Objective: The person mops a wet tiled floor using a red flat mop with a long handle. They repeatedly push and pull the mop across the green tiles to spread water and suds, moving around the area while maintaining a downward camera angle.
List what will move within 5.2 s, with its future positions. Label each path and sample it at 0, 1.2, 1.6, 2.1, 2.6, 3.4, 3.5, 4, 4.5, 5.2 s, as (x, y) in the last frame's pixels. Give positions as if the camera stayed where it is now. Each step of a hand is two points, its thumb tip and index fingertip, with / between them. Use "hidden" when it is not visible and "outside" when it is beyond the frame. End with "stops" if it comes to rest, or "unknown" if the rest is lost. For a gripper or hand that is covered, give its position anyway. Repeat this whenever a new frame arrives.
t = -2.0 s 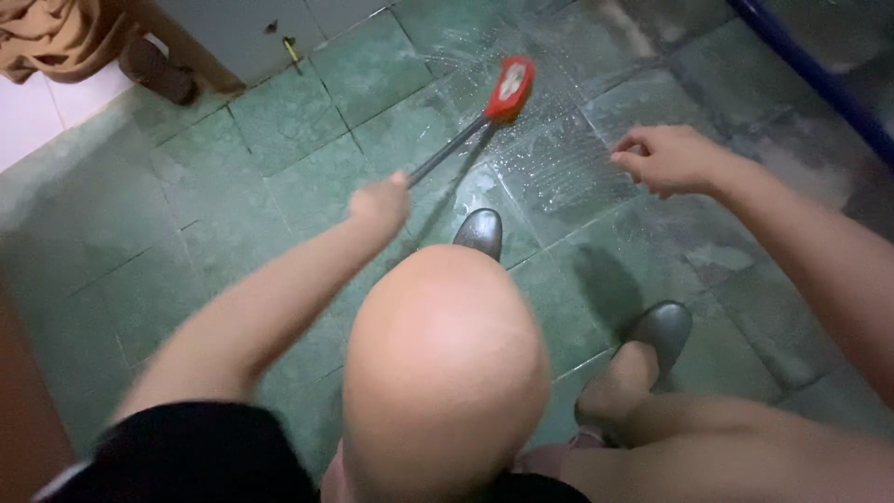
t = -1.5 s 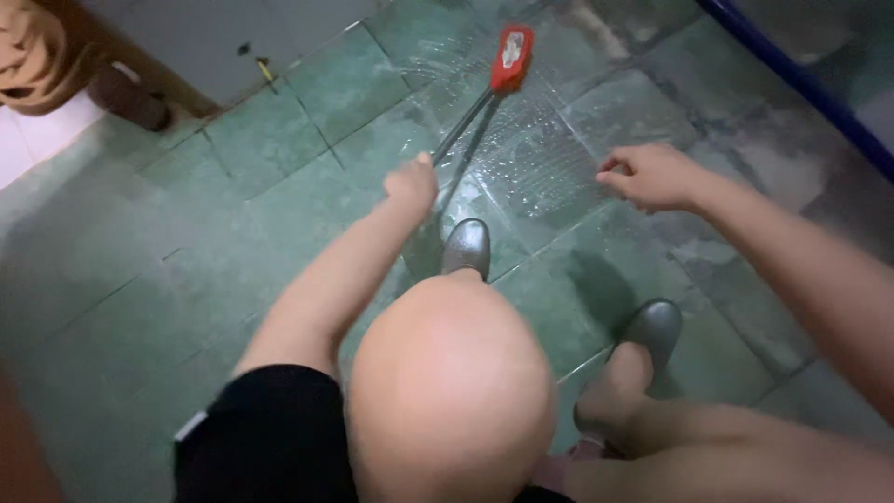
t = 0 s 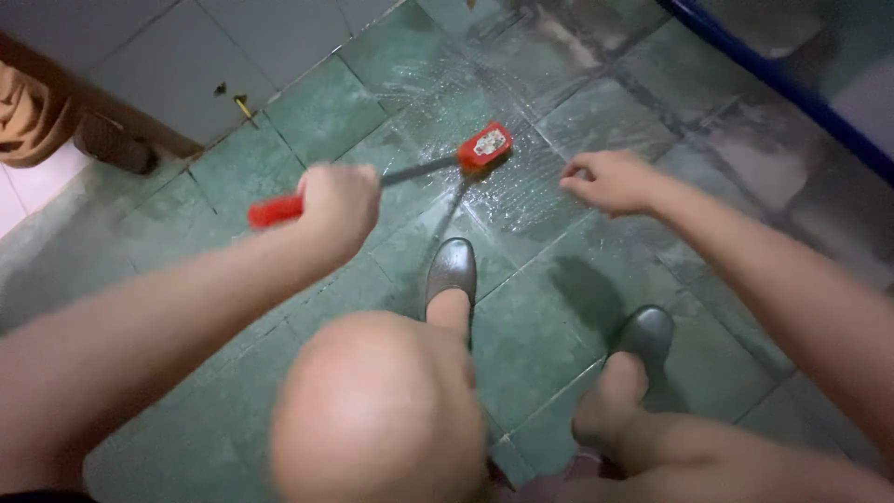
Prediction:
red long-handled scrub mop: (483, 149) (544, 115) (500, 118) (529, 89) (531, 101) (568, 84) (638, 61) (643, 46) (585, 56) (658, 65)
left hand: (353, 197)/(353, 207) (483, 228)/(477, 238) (500, 207)/(498, 216) (485, 203)/(485, 204) (468, 200)/(475, 203) (502, 194)/(510, 201) (497, 191)/(501, 197) (484, 199)/(494, 199) (490, 202)/(498, 204) (484, 189)/(492, 190)
right hand: (561, 183)/(563, 182) (665, 214)/(681, 222) (601, 212)/(614, 251) (604, 193)/(618, 222) (608, 210)/(617, 238) (660, 181)/(670, 206) (683, 158)/(695, 187) (694, 143)/(702, 171) (651, 184)/(660, 185) (683, 175)/(685, 197)

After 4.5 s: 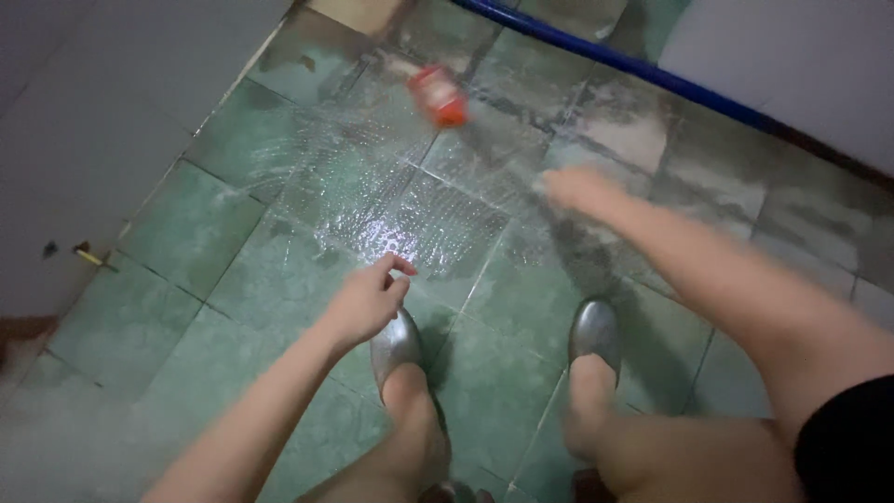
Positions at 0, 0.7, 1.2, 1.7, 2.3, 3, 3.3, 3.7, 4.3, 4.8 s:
red long-handled scrub mop: (440, 98) (509, 79) (571, 106) (522, 142) (552, 134) (624, 110) (505, 170) (531, 139) (505, 148) (536, 136)
left hand: (404, 284)/(413, 278) (392, 274)/(402, 269) (469, 304)/(467, 298) (476, 308)/(476, 299) (517, 298)/(513, 290) (514, 283)/(515, 277) (490, 272)/(497, 262) (482, 281)/(491, 271) stops
right hand: (548, 197)/(555, 194) (570, 170)/(580, 188) (648, 195)/(661, 233) (631, 221)/(648, 232) (669, 225)/(679, 252) (680, 208)/(691, 231) (634, 242)/(657, 270) (617, 229)/(627, 249) (606, 238)/(619, 260) (622, 232)/(631, 255)

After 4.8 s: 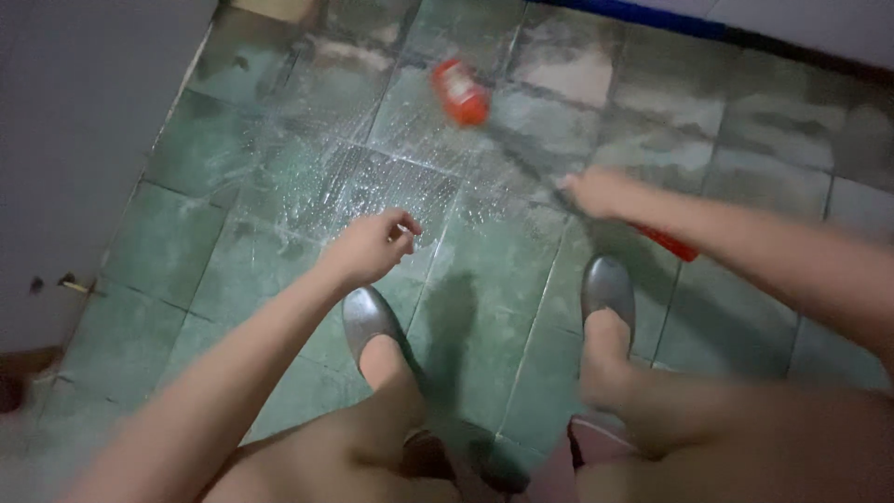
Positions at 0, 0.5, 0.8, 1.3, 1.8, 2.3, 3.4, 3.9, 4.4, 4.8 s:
red long-handled scrub mop: (461, 94) (480, 76) (448, 98) (419, 127) (454, 112) (437, 139) (438, 135) (424, 141) (465, 108) (517, 81)
right hand: (564, 175)/(579, 196) (567, 181)/(582, 179) (563, 153)/(580, 172) (550, 174)/(575, 192) (604, 167)/(617, 177) (587, 185)/(605, 195) (602, 215)/(599, 202) (562, 205)/(579, 213) (582, 201)/(599, 213) (607, 180)/(619, 200)

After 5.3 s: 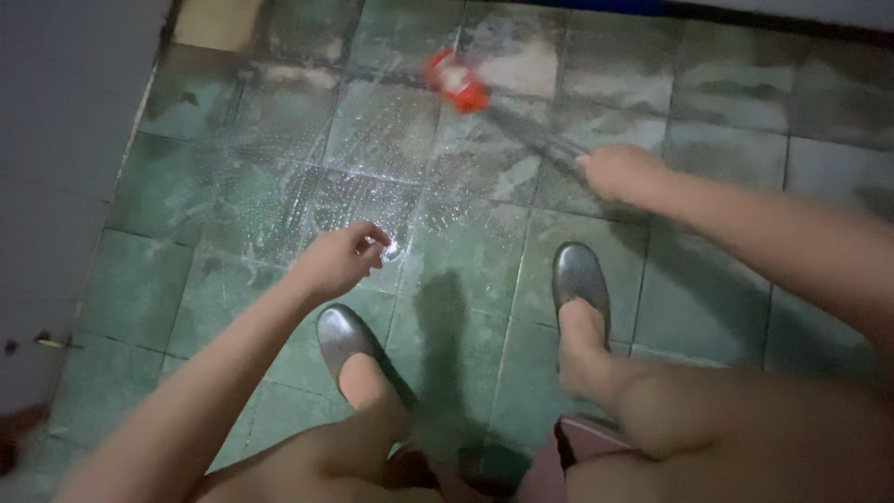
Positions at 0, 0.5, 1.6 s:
red long-handled scrub mop: (458, 82) (456, 97) (473, 116)
right hand: (574, 155)/(598, 178) (603, 152)/(628, 168) (632, 174)/(653, 190)

